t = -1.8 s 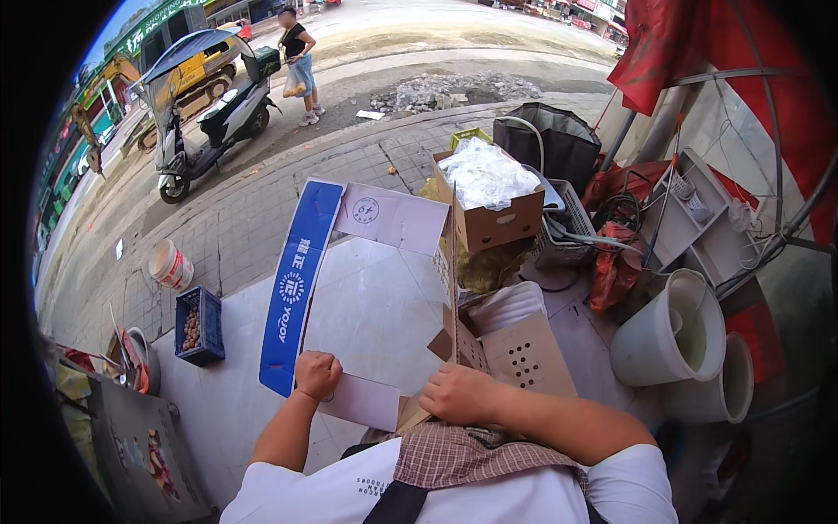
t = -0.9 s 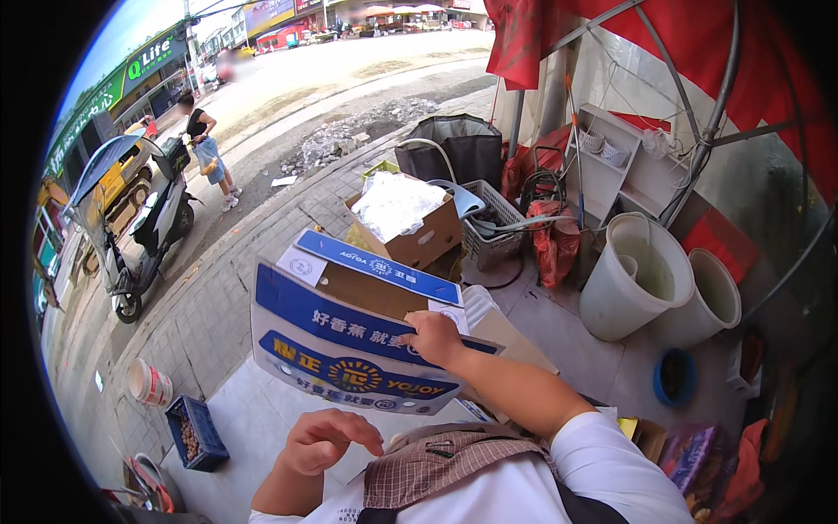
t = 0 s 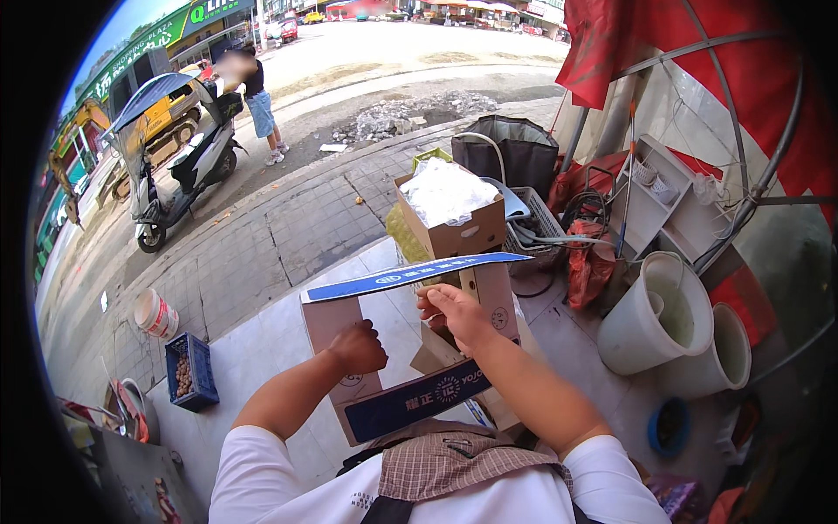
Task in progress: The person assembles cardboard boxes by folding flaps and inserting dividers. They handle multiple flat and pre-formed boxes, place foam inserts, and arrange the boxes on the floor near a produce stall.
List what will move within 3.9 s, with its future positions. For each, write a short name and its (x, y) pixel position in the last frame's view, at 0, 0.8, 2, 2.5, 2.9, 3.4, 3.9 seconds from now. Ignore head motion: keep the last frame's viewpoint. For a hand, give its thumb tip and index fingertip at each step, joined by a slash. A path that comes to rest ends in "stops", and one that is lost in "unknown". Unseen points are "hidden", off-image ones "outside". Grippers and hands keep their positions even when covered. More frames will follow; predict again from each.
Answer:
blue and white banana box lid: (412, 341) (354, 352) (360, 351) (375, 329) (412, 318) (434, 303) (423, 320)
left hand: (375, 361)/(366, 362) (310, 396)/(306, 401) (344, 279)/(350, 286) (343, 377)/(333, 372) (355, 333)/(333, 337) (437, 408)/(408, 384) (354, 262)/(337, 269)
right hand: (424, 301)/(418, 303) (375, 448)/(387, 434) (387, 409)/(393, 390) (450, 404)/(486, 393) (520, 359)/(531, 362) (517, 347)/(548, 328) (547, 356)/(542, 351)

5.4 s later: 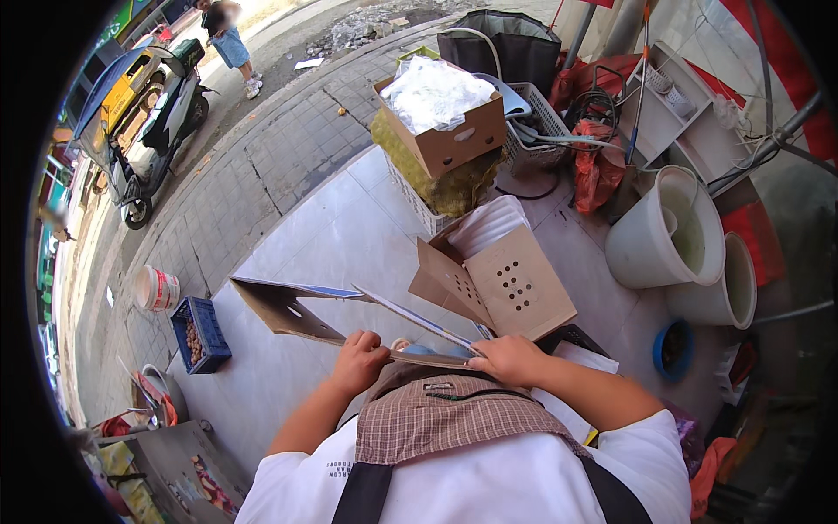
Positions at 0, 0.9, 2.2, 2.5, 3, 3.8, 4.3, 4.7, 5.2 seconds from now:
blue and white banana box lid: (360, 318) (368, 327) (343, 296) stops
perforated brown cardboard sheet: (449, 282) (449, 282) (483, 270) (425, 256) (428, 327) (463, 293) (407, 313) (343, 336) (331, 321)
perforated brown cardboard sheet: (517, 283) (517, 283) (517, 283) (517, 283) (522, 286) (473, 293) (411, 317) (348, 339) (341, 325)
left hand: (387, 361)/(382, 359) (346, 304)/(344, 293) (377, 351)/(374, 348) (387, 307)/(377, 296) (412, 325)/(412, 336) (443, 309)/(441, 307) (384, 361)/(366, 355) (330, 418)/(322, 416) (336, 398)/(333, 396)
right hand: (470, 362)/(481, 355) (420, 321)/(407, 311) (516, 276)/(516, 268) (523, 262)/(523, 257) (539, 280)/(552, 268) (549, 306)/(540, 300) (473, 331)/(467, 319) (398, 338)/(397, 326) (480, 312)/(482, 302)

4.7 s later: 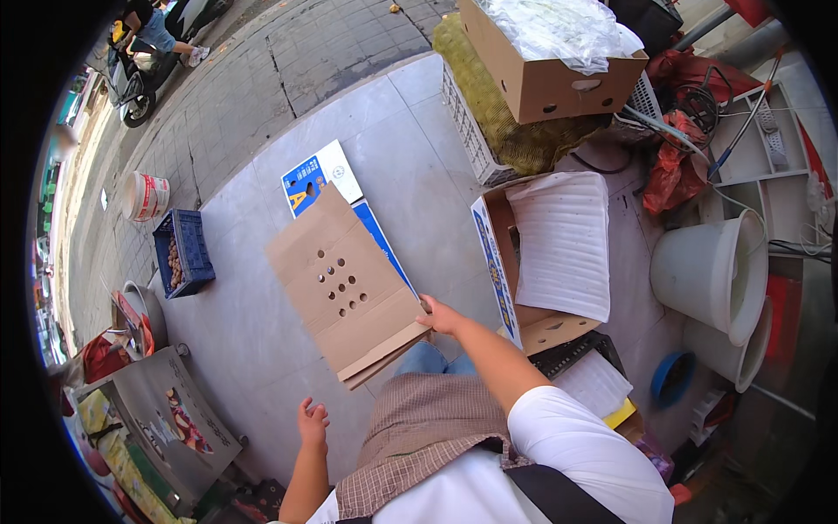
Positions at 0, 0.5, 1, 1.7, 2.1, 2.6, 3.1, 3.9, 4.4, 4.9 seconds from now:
blue and white banana box base: (526, 275) (526, 275) (526, 275) (526, 275) (526, 275) (533, 257) (542, 262) (549, 278) (526, 296) (474, 289)
perforated brown cardboard sheet: (344, 286) (338, 262) stops
perforated brown cardboard sheet: (351, 293) (344, 270) (344, 270) hidden hidden hidden hidden hidden hidden hidden
white ribbed foam sheet: (560, 244) (560, 244) (541, 234) (589, 388) (564, 414) (595, 398) (595, 398) (595, 398) hidden hidden
left hand: (320, 407)/(311, 399) (330, 384)/(326, 376) (379, 393)/(371, 383) (496, 366)/(490, 352) (473, 366)/(465, 354) (435, 385)/(426, 373) (368, 390)/(360, 381) (563, 278)/(538, 294) (522, 386)/(496, 366) (422, 364)/(400, 355)
right hand: (419, 321)/(418, 302) (522, 304)/(527, 291) (585, 292)/(587, 283) (591, 446)/(590, 444) (571, 467)/(571, 468) (519, 350)/(526, 341) (515, 343)/(519, 343) (536, 418)/(532, 410) (527, 385)/(545, 367) (426, 394)/(454, 367)

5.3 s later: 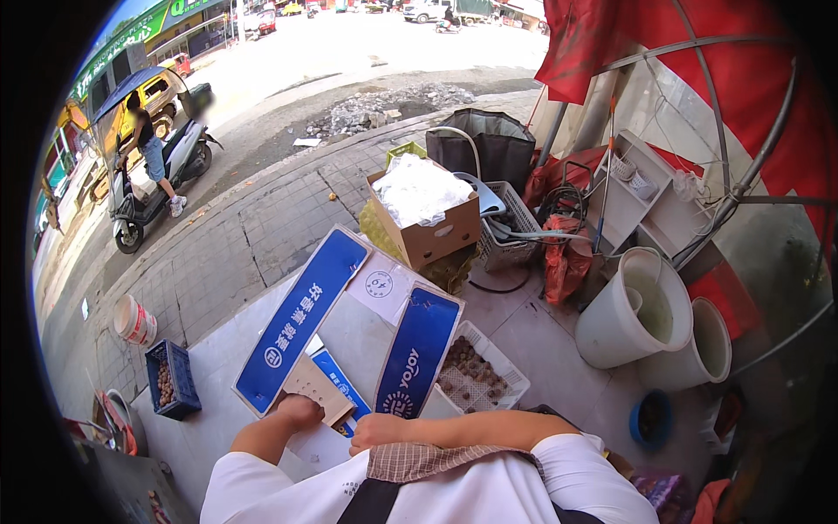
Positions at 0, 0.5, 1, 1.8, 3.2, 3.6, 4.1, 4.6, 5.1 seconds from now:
blue and white banana box base: (354, 347) (387, 358) (373, 351) (332, 374) (322, 388) (336, 381) (356, 379) (337, 386) (334, 392)
left hand: (323, 408)/(323, 407) (365, 369)/(356, 378) (357, 312)/(371, 322) (305, 362)/(310, 369) (297, 425)/(291, 428) (307, 434)/(304, 436) (319, 417)/(313, 422) (324, 332)/(339, 345) (317, 314)/(318, 318)
right hand: (364, 450)/(366, 444) (417, 392)/(425, 375) (389, 410)/(388, 397) (454, 413)/(457, 409) (315, 451)/(320, 435) (332, 461)/(338, 447) (377, 419)/(383, 400) (363, 410)/(381, 389) (353, 427)/(353, 419)

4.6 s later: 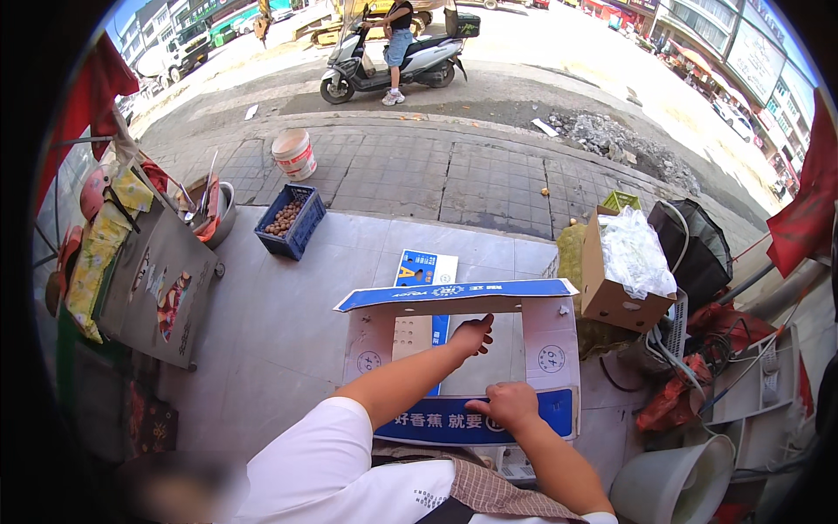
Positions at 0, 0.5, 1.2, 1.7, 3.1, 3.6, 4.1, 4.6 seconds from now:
blue and white banana box base: (458, 364) (445, 363) (486, 373) (541, 380) (558, 365) (559, 360) (545, 359) (550, 366)
left hand: (491, 316)/(490, 334) (493, 294)/(488, 295) (425, 394)/(424, 383) (540, 435)/(524, 427) (530, 461)/(521, 449) (545, 439)/(540, 429) (561, 384)/(573, 350) (517, 362)/(532, 334)
right hand: (469, 406)/(497, 402) (446, 412)/(453, 405) (518, 446)/(552, 450) (570, 427)/(588, 429) (649, 376)/(658, 368) (599, 392)/(601, 396) (589, 389)/(592, 395) (604, 411)/(612, 406)

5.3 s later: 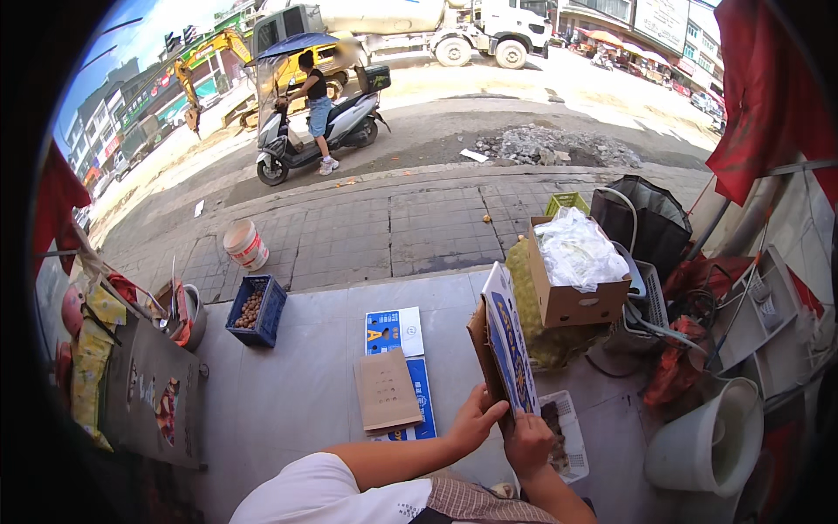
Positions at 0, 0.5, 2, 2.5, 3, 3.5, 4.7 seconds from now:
blue and white banana box base: (504, 360) (481, 358) (478, 357) (397, 348) (415, 385) stops
left hand: (503, 401)/(495, 382) (423, 360)/(431, 352) (346, 446)/(346, 446) (338, 465)/(338, 465) (346, 436)/(345, 437) (422, 422)/(422, 419) (530, 493)/(531, 489)
right hand: (506, 417)/(514, 412) (498, 429)/(510, 403) (541, 392)/(545, 395) (472, 385)/(484, 376) (544, 516)/(544, 513) outside outside

